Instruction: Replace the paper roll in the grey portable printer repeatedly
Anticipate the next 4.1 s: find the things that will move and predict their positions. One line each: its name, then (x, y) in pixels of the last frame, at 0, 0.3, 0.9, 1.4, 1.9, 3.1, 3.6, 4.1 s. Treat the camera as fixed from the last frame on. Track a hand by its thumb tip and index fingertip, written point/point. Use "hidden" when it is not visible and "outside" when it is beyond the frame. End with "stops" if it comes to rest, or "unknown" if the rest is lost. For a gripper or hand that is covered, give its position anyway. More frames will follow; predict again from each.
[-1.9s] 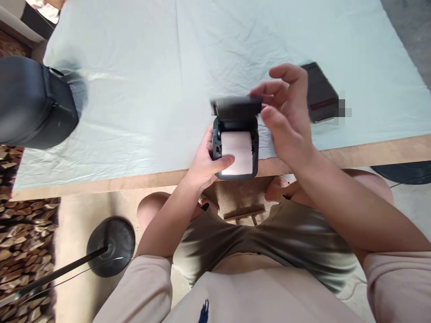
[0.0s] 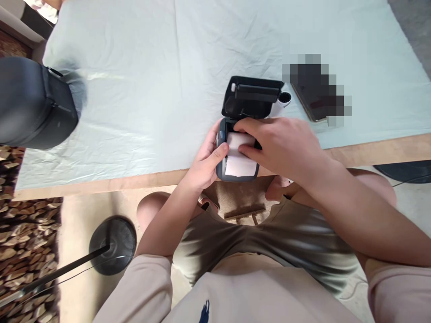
grey portable printer: (239, 145) (235, 143) (225, 135) (222, 135) (222, 133) (233, 132) stops
white paper roll with narrow core: (240, 149) (244, 136) (259, 118) stops
thin white paper roll with wide black core: (282, 102) (282, 102) (282, 102) (282, 102) (282, 102) (293, 88) (287, 100) (279, 117)
left hand: (226, 138)/(228, 121) (216, 130)/(220, 121) (205, 123)/(217, 124) (199, 123)/(212, 125) (200, 124)/(211, 125) (216, 123)/(215, 115) (213, 129)/(220, 114) (214, 121)/(230, 124)
right hand: (244, 141)/(240, 135) (253, 138)/(248, 114) (251, 127)/(250, 111) (261, 119)/(250, 92) (276, 104)/(271, 90) (298, 106)/(294, 73) unknown

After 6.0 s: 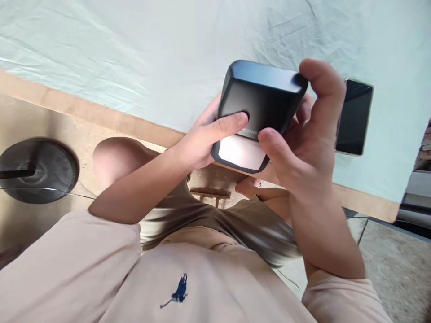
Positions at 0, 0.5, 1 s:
thin white paper roll with wide black core: (241, 153) (245, 149) (254, 137)
left hand: (248, 106)/(255, 97) (226, 73)/(263, 96) (233, 88)/(255, 106)

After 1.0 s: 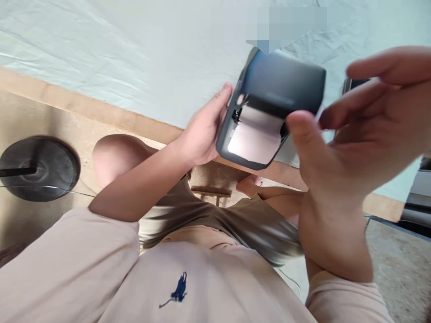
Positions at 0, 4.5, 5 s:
grey portable printer: (266, 109) (272, 116) (266, 116)
thin white paper roll with wide black core: (257, 133) (345, 97) (345, 97)
left hand: (235, 81)/(259, 100) (245, 92)/(273, 102) (244, 88)/(273, 102)

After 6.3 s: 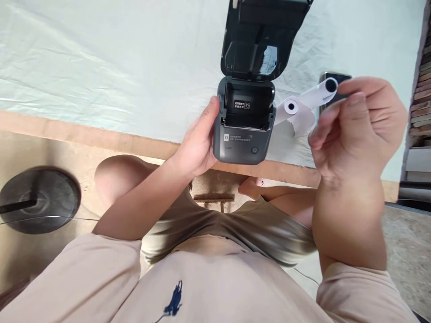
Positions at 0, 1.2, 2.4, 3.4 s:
grey portable printer: (244, 117) (250, 129) (242, 130) (242, 130)
left hand: (213, 91)/(248, 103) (244, 123)/(232, 130) (162, 224)/(162, 220) (151, 218)/(164, 209)
right hand: (336, 94)/(335, 92) (347, 269)/(343, 267) (272, 264)/(278, 265) (245, 235)/(253, 231)

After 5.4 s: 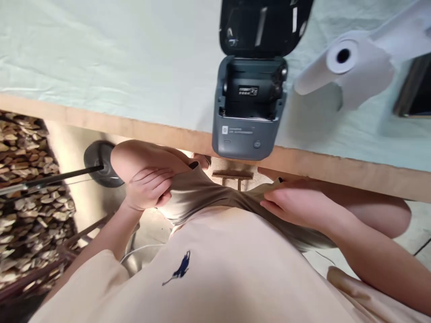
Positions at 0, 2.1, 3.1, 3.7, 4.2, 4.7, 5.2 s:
grey portable printer: (249, 103) (224, 76) (239, 90) (236, 90) (246, 100) (238, 102) (236, 95)
white paper roll with narrow core: (342, 65) (297, 93) hidden (232, 95) (244, 111) (228, 140) (229, 133)
left hand: (171, 188)/(175, 184) (193, 12)/(223, 42) (209, 39)/(224, 40) (192, 40)/(224, 42) (246, 122)/(239, 41) (228, 81)/(235, 46) (181, 9)/(233, 41)
right hand: (267, 197)/(285, 210) (293, 98)/(287, 79) unknown

